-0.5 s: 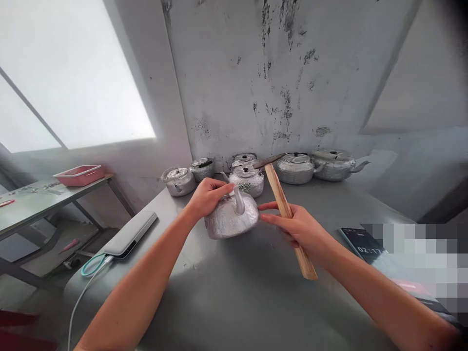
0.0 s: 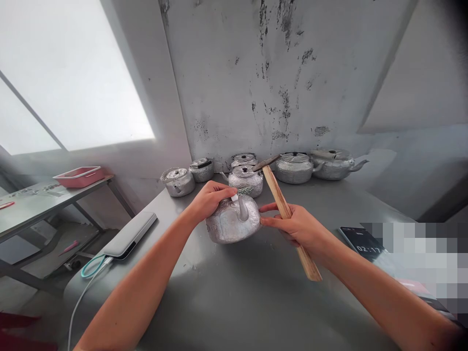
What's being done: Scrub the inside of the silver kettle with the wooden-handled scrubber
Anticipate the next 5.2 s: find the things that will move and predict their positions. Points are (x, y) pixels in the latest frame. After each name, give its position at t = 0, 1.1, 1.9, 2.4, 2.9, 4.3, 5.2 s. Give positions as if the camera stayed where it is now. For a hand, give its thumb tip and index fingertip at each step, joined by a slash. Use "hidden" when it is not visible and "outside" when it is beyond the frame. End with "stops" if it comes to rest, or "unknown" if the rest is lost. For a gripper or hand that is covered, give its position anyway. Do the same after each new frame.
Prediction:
open silver kettle without lid: (233, 218) (241, 233) (248, 237) (244, 225) (244, 226) (250, 232) (258, 243)
wooden-handled hammer-like tool: (287, 215) (289, 217) (297, 206) (299, 206) (300, 210) (298, 212) (296, 211)
left hand: (240, 190)/(226, 204) (233, 192)/(231, 196) (233, 200)/(231, 205) (223, 199)/(221, 197) (223, 205)/(230, 198) (236, 231)/(236, 226) (245, 256)/(269, 202)
right hand: (258, 217)/(261, 213) (266, 206)/(283, 217) (272, 197)/(277, 207) (273, 197)/(277, 204) (275, 205)/(276, 205) stops

